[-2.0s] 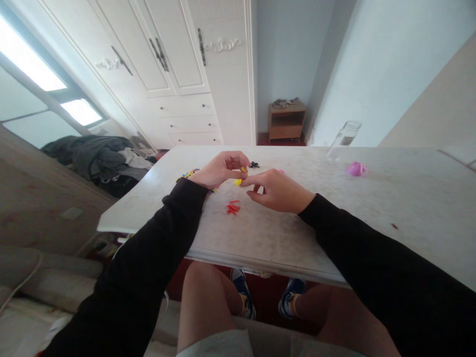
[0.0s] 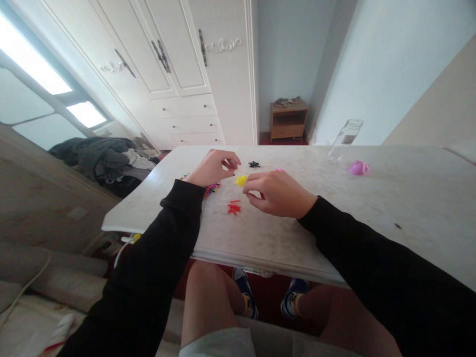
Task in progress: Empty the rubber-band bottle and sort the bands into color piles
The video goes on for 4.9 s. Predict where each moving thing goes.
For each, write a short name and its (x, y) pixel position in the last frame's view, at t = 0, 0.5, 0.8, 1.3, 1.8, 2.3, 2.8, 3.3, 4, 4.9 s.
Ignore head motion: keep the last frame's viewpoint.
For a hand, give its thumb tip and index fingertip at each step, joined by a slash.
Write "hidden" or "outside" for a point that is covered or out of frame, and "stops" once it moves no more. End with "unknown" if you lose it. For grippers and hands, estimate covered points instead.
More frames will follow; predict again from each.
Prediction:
black rubber band: (234, 174) (236, 171) (240, 164) (253, 159) hidden hidden hidden hidden hidden hidden
yellow rubber band: hidden hidden hidden hidden hidden hidden hidden (199, 169) (210, 162) (243, 172)
left hand: (232, 171)/(239, 168) (235, 173)/(245, 170) (239, 161)/(243, 157) (252, 158)/(256, 154) (228, 151)/(228, 149) (201, 182)/(201, 179) (197, 174)/(199, 174) (198, 173)/(199, 171) (209, 166)/(207, 164) (245, 174)/(245, 171)
right hand: (250, 194)/(250, 200) (268, 166)/(264, 170) (276, 157)/(273, 162) (284, 154)/(280, 158) (284, 156)/(280, 161) (284, 161)/(281, 164) (283, 163)/(280, 165) (282, 164)/(280, 166) (283, 163)/(279, 166) (282, 156)/(278, 161)

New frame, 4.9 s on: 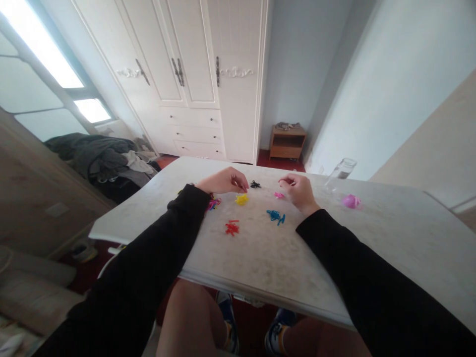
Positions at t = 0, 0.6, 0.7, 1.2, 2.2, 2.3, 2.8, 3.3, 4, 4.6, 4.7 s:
left hand: (246, 195)/(246, 191) (243, 198)/(247, 189) (244, 196)/(246, 188) (249, 186)/(247, 178) (253, 186)/(249, 181) (254, 185)/(248, 181) (256, 187)/(248, 181) (254, 185)/(251, 182) (254, 186)/(249, 183) (257, 188)/(254, 184) (255, 187)/(253, 183)

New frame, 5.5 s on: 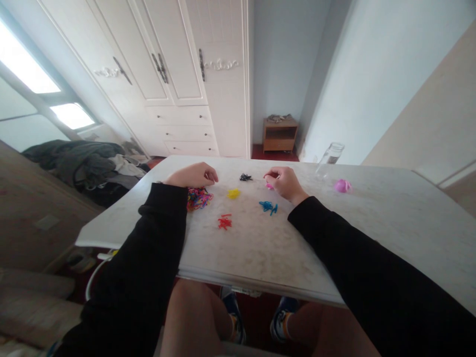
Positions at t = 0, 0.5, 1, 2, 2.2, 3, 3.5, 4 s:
red rubber band: hidden hidden hidden (234, 182) (241, 183) (244, 182) (238, 201) (223, 219)
left hand: (213, 185)/(216, 184) (211, 199)/(215, 194) (209, 194)/(220, 189) (241, 181)/(238, 174) (245, 183)/(241, 176) stops
right hand: (267, 178)/(265, 183) (267, 179)/(264, 182) (267, 179)/(264, 182) (260, 179)/(257, 181) (248, 188)/(244, 189) (251, 184)/(245, 187) (241, 200)/(239, 205) (230, 222)/(230, 228)

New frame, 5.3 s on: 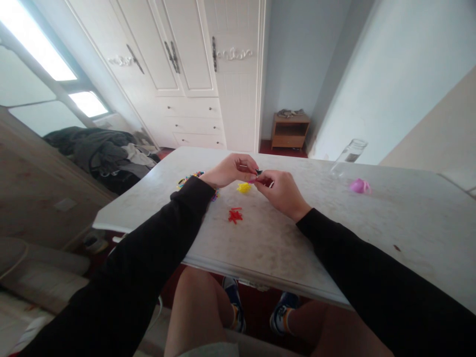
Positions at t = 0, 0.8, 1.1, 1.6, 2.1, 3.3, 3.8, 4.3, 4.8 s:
pink rubber band: (253, 180) (259, 180) (262, 176) (282, 170) (280, 178) hidden hidden hidden hidden
pink rubber band: hidden hidden hidden (255, 179) (256, 179) (255, 184) (282, 179) hidden hidden
pink rubber band: hidden hidden hidden hidden hidden hidden (251, 177) (251, 175) (254, 168)
right hand: (255, 183)/(255, 187) (262, 180)/(262, 184) (267, 177)/(267, 182) (287, 174)/(287, 175) (278, 175)/(280, 178) (259, 185)/(260, 188) (285, 177)/(286, 177) (282, 176)/(282, 178) (256, 193)/(249, 182)

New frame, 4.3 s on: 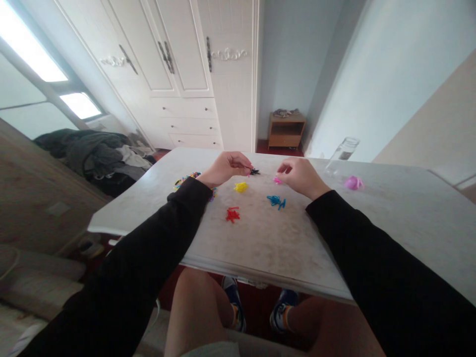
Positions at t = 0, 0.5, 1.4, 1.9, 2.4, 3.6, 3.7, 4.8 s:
pink rubber band: (248, 175) (250, 168) (281, 171) (276, 179) hidden hidden hidden hidden
left hand: (254, 176)/(248, 168) (255, 173)/(247, 166) (252, 171)/(245, 166) (253, 171)/(247, 167) (247, 171)/(245, 169) (248, 178)/(254, 176) (248, 178)/(254, 176) (211, 177)/(220, 174)
right hand: (278, 175)/(278, 177) (253, 192)/(245, 181) (282, 171)/(280, 174) (276, 178)/(279, 181) (280, 175)/(278, 178) (278, 176)/(278, 179) stops

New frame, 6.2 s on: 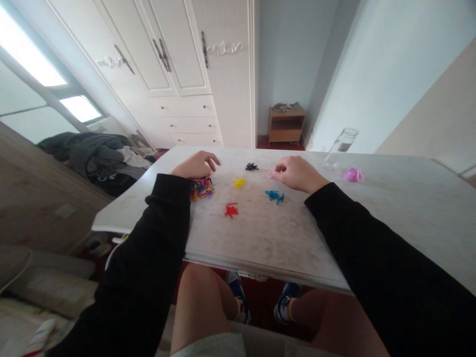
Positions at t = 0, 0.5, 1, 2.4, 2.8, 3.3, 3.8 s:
left hand: (207, 174)/(219, 169) (207, 170)/(219, 165) (208, 172)/(219, 166) (215, 176)/(222, 169) stops

